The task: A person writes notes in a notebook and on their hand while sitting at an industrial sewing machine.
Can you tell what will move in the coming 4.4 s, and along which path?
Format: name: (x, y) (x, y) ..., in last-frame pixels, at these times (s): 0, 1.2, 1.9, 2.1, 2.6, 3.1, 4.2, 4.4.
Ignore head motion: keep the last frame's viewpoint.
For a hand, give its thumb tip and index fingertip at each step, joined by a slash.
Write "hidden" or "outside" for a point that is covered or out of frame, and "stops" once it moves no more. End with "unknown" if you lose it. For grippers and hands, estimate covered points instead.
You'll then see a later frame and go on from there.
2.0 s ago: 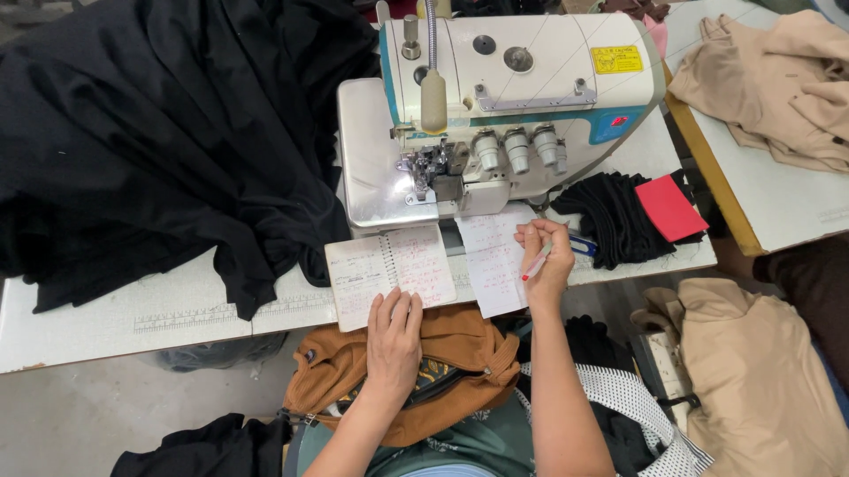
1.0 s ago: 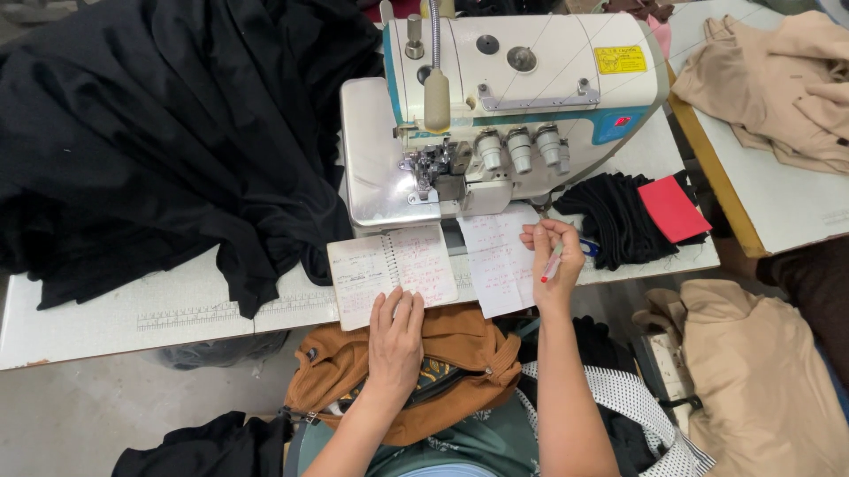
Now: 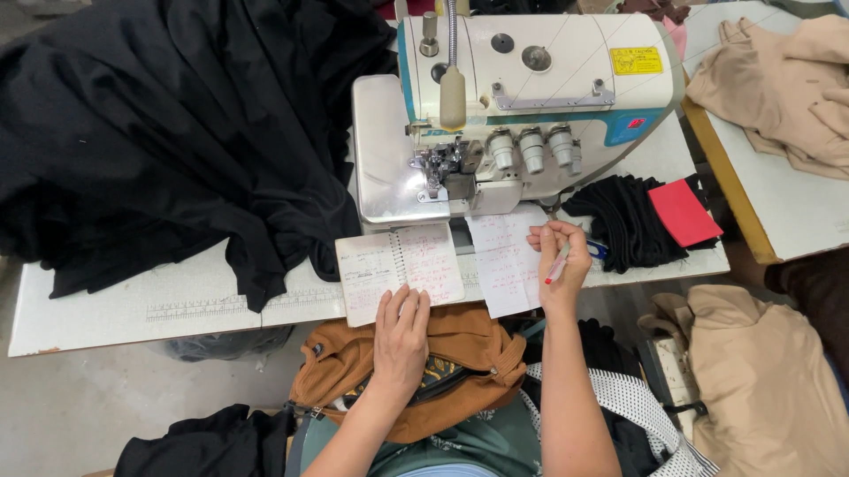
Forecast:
red and white pen: (558, 261) (556, 261) (579, 264) (573, 259) (588, 252) (559, 257) (566, 250) (572, 251)
left hand: (407, 313)/(425, 295) (461, 315)/(455, 290) (499, 297)/(507, 287) (501, 296)/(508, 288) (508, 292)/(506, 288) (509, 300)/(507, 293) stops
right hand: (547, 227)/(547, 227) (546, 228)/(546, 228) (575, 231)/(550, 215) (561, 226)/(537, 222) (549, 230)/(557, 227) (519, 240)/(525, 240) (530, 232)/(542, 230) (534, 233)/(544, 237)

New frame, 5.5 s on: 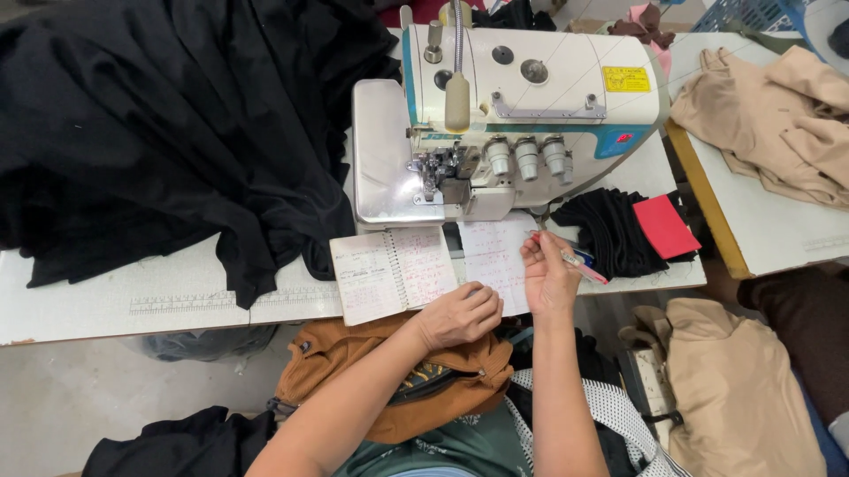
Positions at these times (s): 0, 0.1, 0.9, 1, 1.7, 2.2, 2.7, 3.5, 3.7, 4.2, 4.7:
right hand: (544, 236)/(543, 234) (538, 235)/(540, 232) (525, 234)/(530, 232) (524, 234)/(530, 231) (525, 234)/(530, 231) (529, 234)/(535, 234) (531, 237)/(540, 243) (528, 239)/(536, 243) (530, 238)/(538, 242) (543, 237)/(549, 239) (541, 236)/(548, 237)

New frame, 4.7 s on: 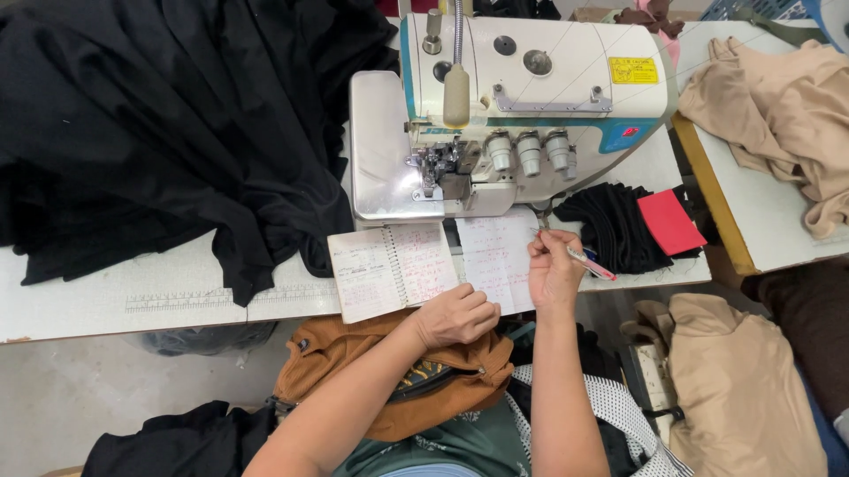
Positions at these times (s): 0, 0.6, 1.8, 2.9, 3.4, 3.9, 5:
red and white pen: (577, 257) (580, 257) (525, 266) stops
right hand: (544, 232)/(550, 234) (551, 234)/(556, 234) (509, 243)/(511, 228) (509, 244)/(509, 234) stops

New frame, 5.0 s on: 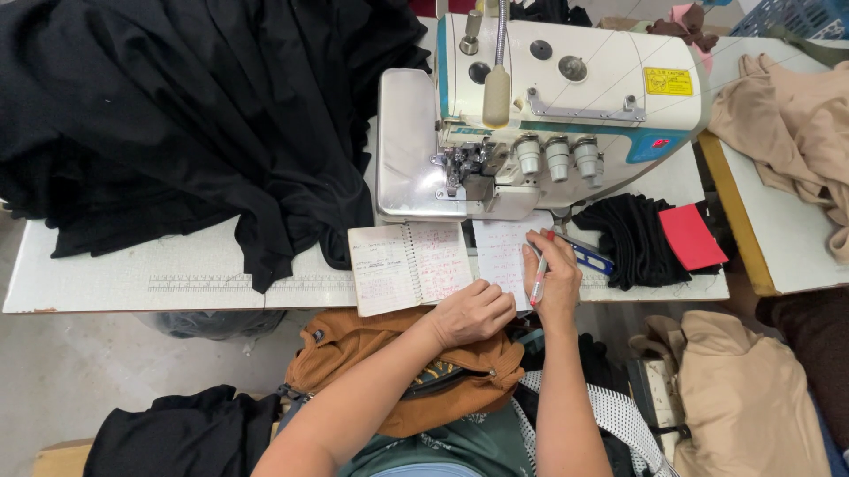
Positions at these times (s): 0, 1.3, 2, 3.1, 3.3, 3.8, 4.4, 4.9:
red and white pen: (541, 269) (540, 269) (539, 269) (540, 269) (541, 269) (579, 270) (581, 264) (584, 261)
right hand: (528, 245)/(528, 237) (528, 246)/(528, 238) (528, 247)/(527, 238) (530, 247)/(529, 238) (530, 246)/(530, 238) (568, 240)/(568, 225) (545, 244)/(538, 245) (556, 237)/(550, 233)

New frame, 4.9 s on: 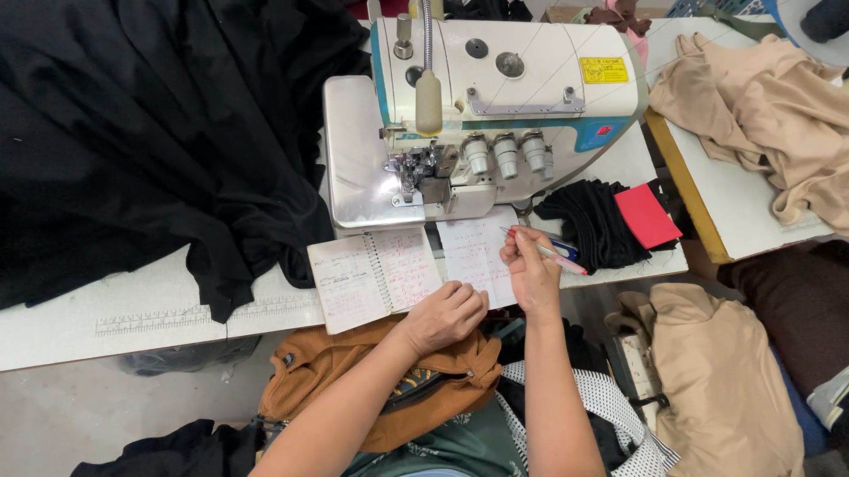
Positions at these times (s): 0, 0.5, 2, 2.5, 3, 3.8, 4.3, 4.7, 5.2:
right hand: (519, 232)/(513, 228) (508, 240)/(510, 235) stops

